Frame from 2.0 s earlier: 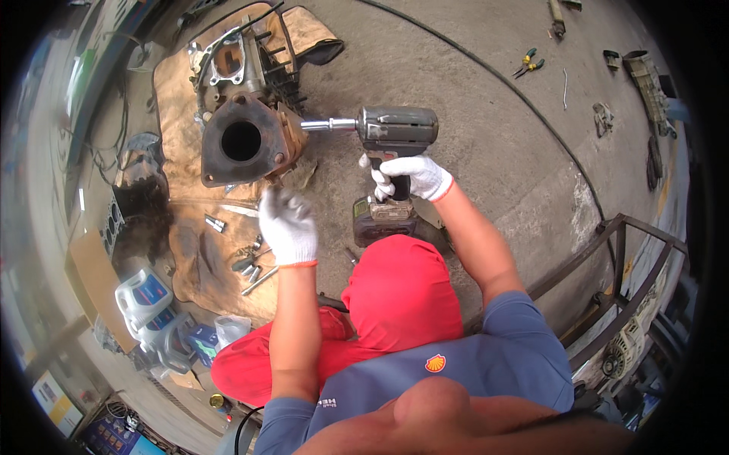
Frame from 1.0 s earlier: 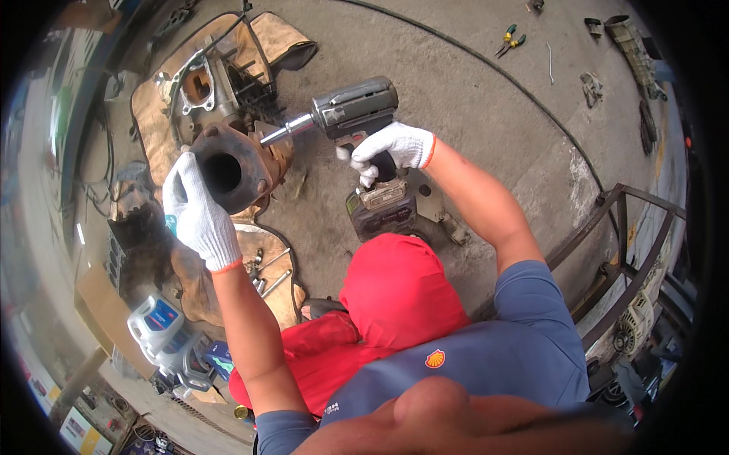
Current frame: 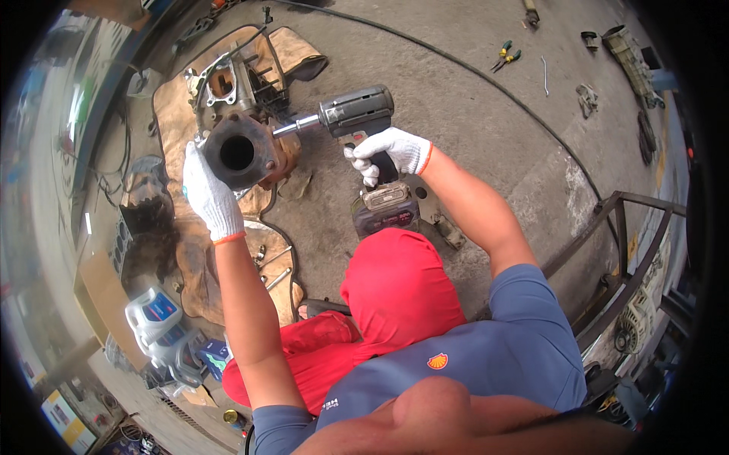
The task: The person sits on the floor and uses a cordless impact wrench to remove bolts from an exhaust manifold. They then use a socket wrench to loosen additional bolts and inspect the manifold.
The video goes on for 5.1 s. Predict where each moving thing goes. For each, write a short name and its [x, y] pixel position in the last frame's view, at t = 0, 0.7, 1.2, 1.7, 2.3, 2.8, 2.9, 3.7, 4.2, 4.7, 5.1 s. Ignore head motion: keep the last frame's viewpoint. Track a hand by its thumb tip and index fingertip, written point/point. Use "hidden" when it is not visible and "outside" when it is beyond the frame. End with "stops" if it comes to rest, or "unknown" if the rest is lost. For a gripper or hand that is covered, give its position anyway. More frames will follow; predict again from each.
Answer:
cordless impact wrench: [368, 148] [388, 171] [393, 190] [387, 176] [367, 161] [368, 161] [367, 160] [362, 170] [372, 169] [365, 163] [366, 172]
rusty exhaust manifold with heat shield: [251, 150] [251, 150] [251, 150] [251, 150] [254, 158] [255, 166] [254, 166] [250, 158] stops
small manifold bolt: hidden hidden [323, 187] [301, 192] hidden hidden hidden hidden hidden hidden hidden
left hand: [194, 148]/[198, 138] [286, 197]/[294, 189] [313, 183]/[322, 179] [289, 196]/[298, 192] [212, 136]/[215, 139] [209, 144]/[215, 145] [208, 144]/[214, 145] [210, 137]/[215, 139] stops
right hand: [355, 151]/[351, 155] [384, 178]/[362, 182] [389, 206]/[372, 203] [379, 181]/[368, 184] [356, 161]/[349, 167] [355, 158]/[350, 165] [356, 156]/[351, 164] [352, 161]/[349, 166] [364, 158]/[354, 168] [357, 163]/[350, 167] [358, 157]/[356, 165]

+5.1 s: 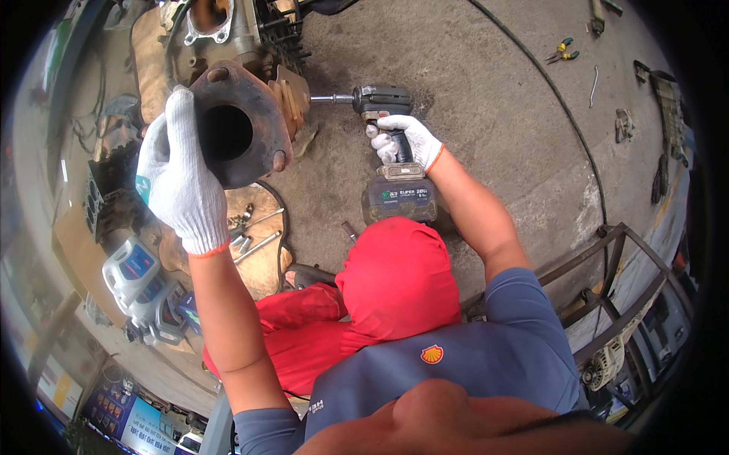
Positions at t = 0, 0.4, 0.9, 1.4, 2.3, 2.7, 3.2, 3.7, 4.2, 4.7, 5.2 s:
cordless impact wrench: [387, 139] [384, 135] [419, 146] [394, 173] [212, 223] [197, 185] [195, 177] [208, 156] [209, 148] [211, 142] [216, 139]
rusty exhaust manifold with heat shield: [245, 123] [242, 119] [248, 115] [248, 115] [248, 115] [246, 127] [242, 129] [230, 141] stops
left hand: [180, 100]/[185, 96] [177, 101]/[181, 94] [240, 171]/[261, 162] [349, 157]/[348, 145] [206, 209]/[218, 207] [186, 171]/[203, 160] [185, 159]/[201, 151] [198, 138]/[213, 129] [221, 144]/[195, 135] [211, 140]/[199, 138] [224, 137]/[202, 130]
right hand: [380, 119]/[376, 129] [372, 121]/[367, 131] [417, 153]/[392, 157] [388, 206]/[373, 182] [211, 226]/[189, 201] [236, 79]/[231, 42] [230, 85]/[224, 47] [210, 104]/[207, 66] [220, 101]/[215, 61] [217, 103]/[215, 65] [214, 104]/[212, 65]

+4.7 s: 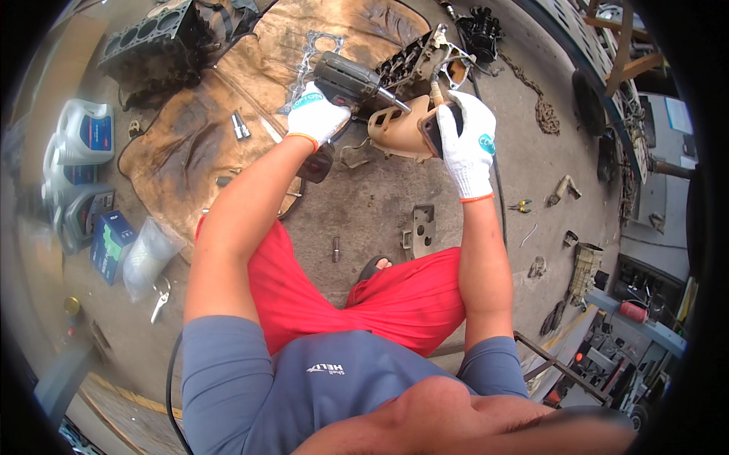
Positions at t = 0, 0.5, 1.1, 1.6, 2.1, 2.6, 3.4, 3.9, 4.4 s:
cordless impact wrench: [335, 105] [331, 106] [294, 106] [304, 118] [313, 122] stops
left hand: [345, 105]/[321, 92] [349, 112]/[320, 90] [324, 107]/[307, 94] [325, 130]/[316, 106] [327, 132]/[317, 109] [342, 124]/[331, 105] [333, 126]/[323, 122] [326, 131]/[303, 123] [325, 134]/[308, 121]
right hand: [440, 111]/[452, 97] [438, 109]/[451, 96] [394, 149]/[391, 136] [390, 138]/[381, 137] [381, 177]/[378, 179] [468, 139]/[478, 121] [447, 126]/[469, 105] stops

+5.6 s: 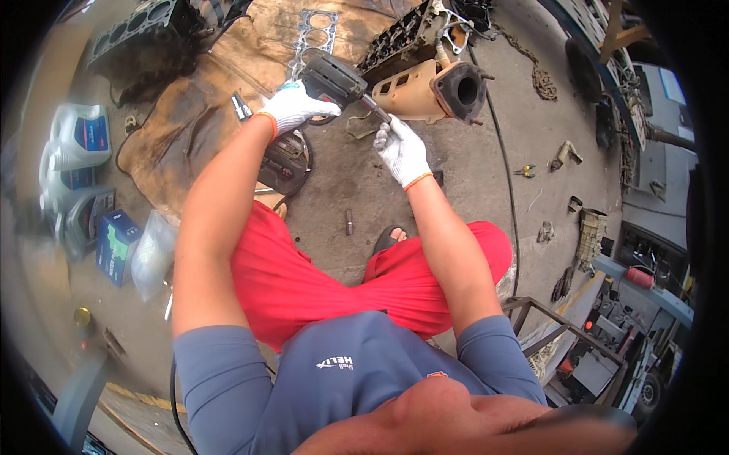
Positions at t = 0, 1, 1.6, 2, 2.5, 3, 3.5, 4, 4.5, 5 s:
cordless impact wrench: [314, 105] [327, 92] [323, 95] [317, 101] [324, 107] [321, 103] [321, 104] [323, 103] [317, 114] [316, 106]
left hand: [336, 113]/[325, 101] [342, 94]/[318, 92] [342, 96]/[316, 101] [332, 101]/[303, 100] [335, 105]/[318, 113] [332, 104]/[304, 106] [332, 104]/[298, 102] [332, 104]/[298, 98] [326, 112]/[307, 110] [318, 104]/[297, 105]
right hand: [394, 119]/[389, 116] [485, 88]/[482, 82] [475, 82]/[475, 71] [472, 79]/[473, 69] [470, 79]/[471, 68] [468, 79]/[470, 69] stops

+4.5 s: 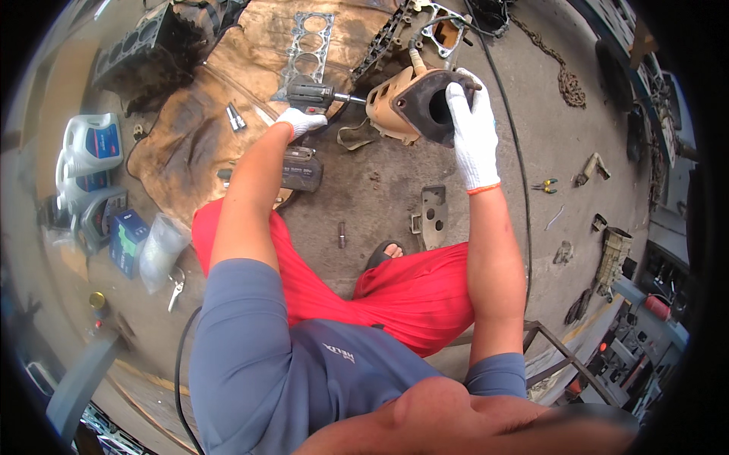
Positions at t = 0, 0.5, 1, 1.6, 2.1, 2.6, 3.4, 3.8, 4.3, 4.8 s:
cordless impact wrench: [305, 127] [304, 119] [305, 116] [305, 122] [283, 140] [291, 154] [286, 156] stops
rusty exhaust manifold with heat shield: [415, 106] [415, 106] [416, 105] [417, 105] [415, 104] [419, 104] [424, 104] [430, 111] [430, 108] [433, 105]
left hand: [323, 121]/[307, 118] [316, 113]/[297, 113] [319, 111]/[302, 108] [326, 117]/[307, 119] [299, 132]/[290, 132] [306, 168]/[294, 162] [403, 60]/[404, 37] [429, 129]/[444, 96] [407, 70]/[416, 71] [414, 77]/[415, 68]

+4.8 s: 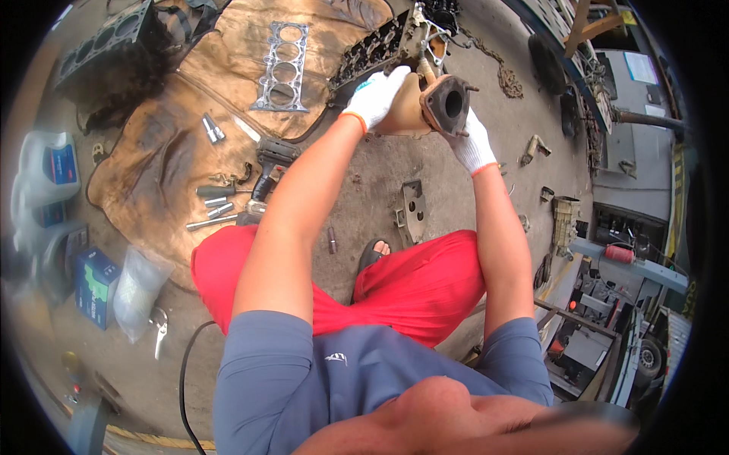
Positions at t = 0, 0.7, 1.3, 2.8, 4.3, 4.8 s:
rusty exhaust manifold with heat shield: [412, 106] [408, 105] [410, 106] [351, 89] [364, 99] [374, 107]
left hand: [399, 82]/[394, 74] [400, 60]/[386, 73] [402, 59]/[379, 87] [338, 77]/[332, 61] [351, 78]/[346, 59] [373, 84]/[366, 67]
right hand: [456, 103]/[446, 92] [442, 103]/[433, 97] [427, 89]/[425, 77] [395, 90]/[390, 78] [397, 103]/[395, 91] [385, 107]/[378, 103]

